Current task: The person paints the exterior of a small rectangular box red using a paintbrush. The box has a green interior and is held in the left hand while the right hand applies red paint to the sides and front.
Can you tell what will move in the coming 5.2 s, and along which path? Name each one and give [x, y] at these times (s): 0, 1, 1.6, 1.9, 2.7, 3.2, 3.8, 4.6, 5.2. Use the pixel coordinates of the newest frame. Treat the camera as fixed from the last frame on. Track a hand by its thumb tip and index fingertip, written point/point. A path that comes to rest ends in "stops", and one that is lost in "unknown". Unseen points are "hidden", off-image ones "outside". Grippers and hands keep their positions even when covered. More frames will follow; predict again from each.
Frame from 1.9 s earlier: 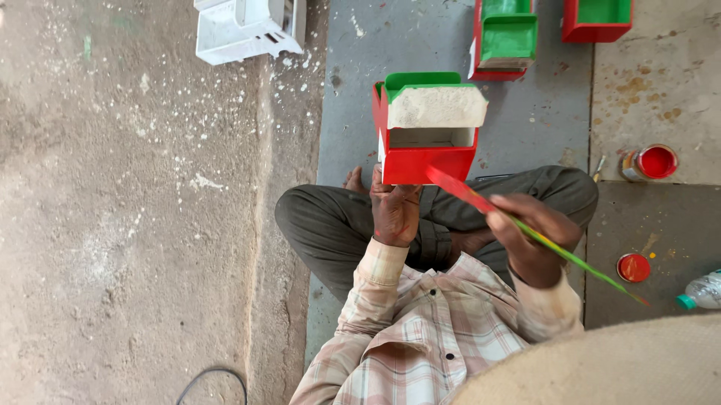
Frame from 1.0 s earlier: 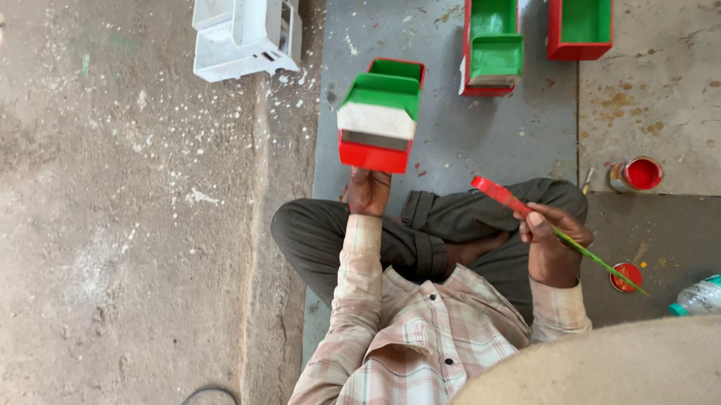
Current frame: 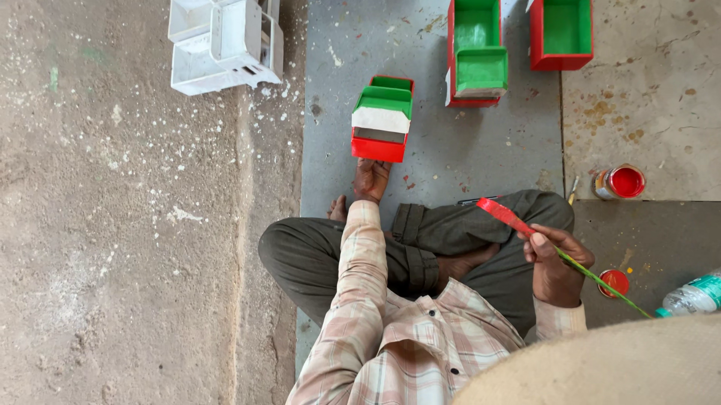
red and green truck-shaped box: [382, 118] [382, 118] [392, 117] [395, 118] [376, 124] [373, 126] [371, 128] [372, 126] [377, 126]
paintbrush with green handle and red tip: [563, 255] [546, 249] [536, 240] [546, 241] [655, 249] [618, 230] [643, 233] [636, 232] [633, 225]
left hand: [373, 156]/[371, 140] [346, 163]/[367, 154] [346, 168]/[377, 162] [348, 169]/[381, 167] [340, 174]/[371, 169] [346, 171]/[368, 171] [350, 171]/[367, 172] stops
right hand: [539, 238]/[535, 228] [522, 231]/[517, 222] [517, 226]/[514, 219] [527, 225]/[524, 216] [649, 222]/[653, 221] [616, 216]/[618, 209] [630, 223]/[640, 218] [635, 214]/[631, 214] [647, 208]/[629, 208]

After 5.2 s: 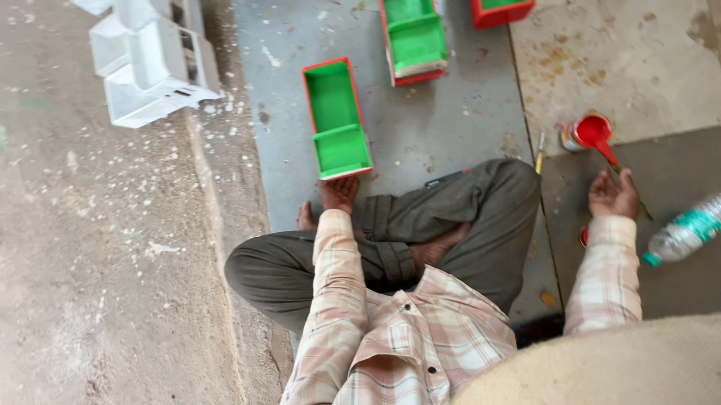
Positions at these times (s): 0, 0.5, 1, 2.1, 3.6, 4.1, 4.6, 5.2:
red and green truck-shaped box: [337, 119] [341, 114] [347, 119] [337, 117] [305, 132] [332, 137] [388, 164] [395, 176]
dark paint-stained rag: [540, 330] [540, 330] [540, 330] [540, 330] [540, 330] [571, 333] [548, 286] [521, 274]
left hand: [323, 172]/[339, 167] [339, 171]/[343, 161] [337, 173]/[340, 165] [321, 171]/[325, 160] [308, 161]/[318, 155] [318, 163]/[334, 157] [318, 182]/[342, 175] [315, 184]/[338, 179]
right hand: [635, 157]/[617, 159] [621, 175]/[602, 177] [587, 177]/[573, 178] [591, 188]/[576, 187] [587, 306]/[606, 313] [592, 291]/[598, 293] [586, 229]/[581, 228] [560, 222]/[559, 208]

